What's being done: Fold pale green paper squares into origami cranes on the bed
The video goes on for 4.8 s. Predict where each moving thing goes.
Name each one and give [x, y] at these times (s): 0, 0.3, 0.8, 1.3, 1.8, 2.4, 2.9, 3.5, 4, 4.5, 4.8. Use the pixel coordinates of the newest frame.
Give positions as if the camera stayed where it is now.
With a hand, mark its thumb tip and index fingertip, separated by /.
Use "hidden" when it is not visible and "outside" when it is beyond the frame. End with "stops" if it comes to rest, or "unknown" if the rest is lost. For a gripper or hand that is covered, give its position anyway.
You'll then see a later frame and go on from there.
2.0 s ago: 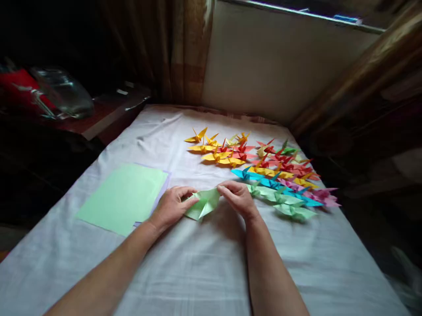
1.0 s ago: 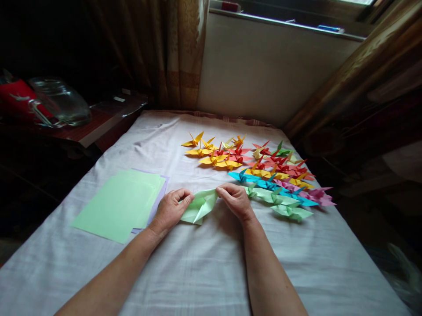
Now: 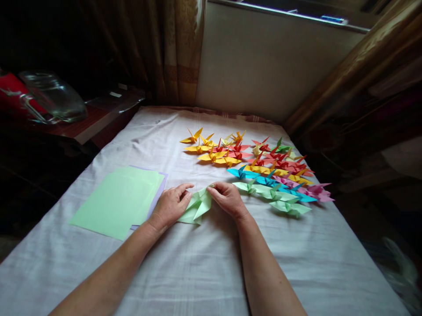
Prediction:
pale green folded origami paper: [196, 206] [193, 204] [194, 204] [197, 200] [200, 212] [200, 214] [200, 215] [203, 218] stops
left hand: [190, 194]/[194, 187] [190, 207]/[192, 194] [181, 215]/[191, 206] [187, 220]/[194, 209] [188, 202]/[195, 193] [191, 205]/[198, 206] [192, 206]/[198, 206] [195, 209]/[200, 207] [195, 209]/[201, 208] [196, 209]/[199, 210] [196, 210]/[199, 211]
right hand: [208, 188]/[210, 196] [202, 188]/[204, 196] [206, 189]/[205, 194] [211, 187]/[211, 180] [214, 209]/[209, 207] [212, 210]/[204, 209] [212, 211]/[205, 209] [216, 209]/[207, 207] [215, 209]/[206, 206] [213, 210]/[206, 208] [210, 210]/[210, 198]

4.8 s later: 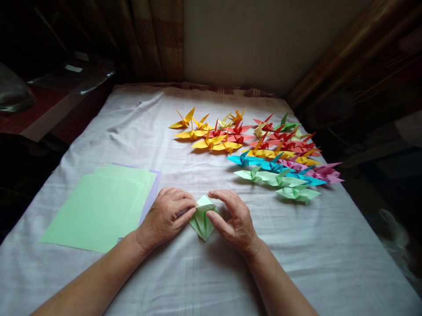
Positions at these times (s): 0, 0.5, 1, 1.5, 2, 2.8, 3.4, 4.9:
right hand: [211, 210]/[209, 196] [212, 208]/[208, 212] [212, 209]/[209, 213] [209, 214]/[207, 205] [213, 207]/[207, 209] [206, 210]/[200, 210] [210, 207]/[205, 210] [209, 214]/[202, 214]

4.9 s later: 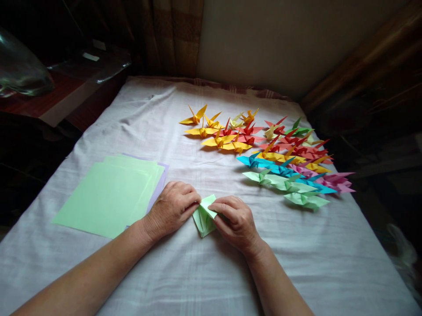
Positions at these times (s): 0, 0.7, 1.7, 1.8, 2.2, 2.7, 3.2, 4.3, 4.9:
pale green folded origami paper: [205, 216] [206, 218] [209, 214] [210, 214] [209, 213] [212, 210] [210, 209] stops
left hand: [197, 203]/[198, 205] [202, 205]/[199, 204] [204, 220]/[207, 215] [204, 220]/[206, 217] [204, 221]/[209, 212] [206, 228]/[211, 219] [204, 229]/[209, 218] [197, 218]/[205, 201] [201, 224]/[210, 206]
right hand: [215, 211]/[208, 210] [213, 203]/[208, 204] [214, 190]/[213, 194] [215, 189]/[213, 194] [214, 190]/[214, 190] [217, 187]/[216, 190] [218, 189]/[217, 192] [216, 205]/[214, 200] [215, 203]/[213, 191]

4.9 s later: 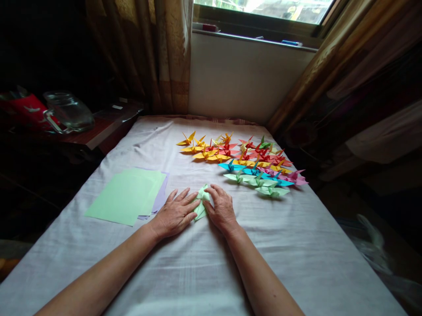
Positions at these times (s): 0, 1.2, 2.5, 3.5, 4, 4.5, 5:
left hand: [195, 214]/[202, 202] [195, 196]/[196, 197] [189, 198]/[195, 197] [194, 211]/[192, 208] [197, 208]/[197, 208] [200, 204]/[199, 196] [200, 200]/[200, 202]
right hand: [206, 200]/[204, 191] [207, 200]/[203, 192] [205, 208]/[198, 205] [200, 197]/[198, 198] [207, 195]/[204, 195] stops

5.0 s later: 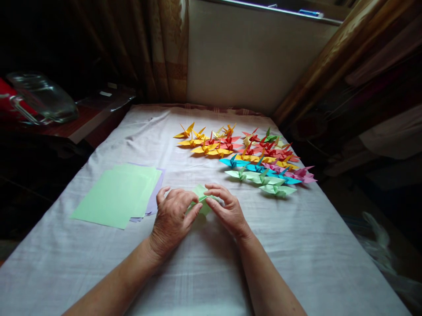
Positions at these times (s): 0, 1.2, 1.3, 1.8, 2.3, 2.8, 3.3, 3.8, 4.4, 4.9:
pale green folded origami paper: [201, 198] [204, 202] [206, 203] [205, 200] [208, 200] [210, 200] [208, 197] [207, 195] [207, 198] [208, 199]
left hand: [198, 203]/[198, 204] [202, 204]/[196, 210] [201, 204]/[195, 208] [194, 201]/[192, 197] [198, 196]/[203, 192] [207, 216]/[211, 197] [198, 221]/[202, 201] [198, 216]/[201, 200] [192, 214]/[199, 201] [198, 202]/[204, 194]
right hand: [206, 199]/[204, 197] [210, 197]/[208, 202] [211, 195]/[209, 201] [212, 190]/[210, 192] [217, 193]/[214, 185] [217, 200]/[212, 187] [209, 204]/[212, 190] [210, 198]/[214, 186] [211, 220]/[213, 201] [211, 220]/[213, 201]

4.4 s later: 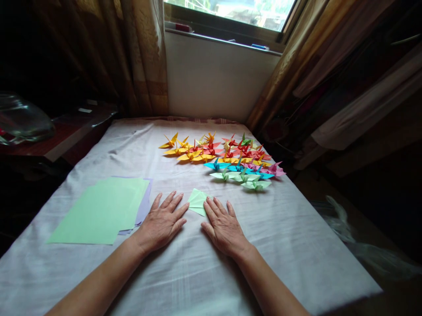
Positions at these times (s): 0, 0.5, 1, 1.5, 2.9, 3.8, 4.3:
pale green folded origami paper: [197, 202] [198, 203] [198, 205] [190, 208] stops
left hand: [184, 219]/[189, 206] [188, 207]/[194, 198] [191, 206]/[192, 208] [192, 212]/[188, 218] [185, 205]/[189, 202] [188, 227]/[190, 201] [186, 228]/[190, 200]
right hand: [202, 222]/[203, 204] [203, 222]/[202, 204] [207, 215]/[203, 202] [198, 212]/[191, 205] [195, 205]/[197, 206] [197, 215]/[196, 204] [200, 210]/[196, 205]

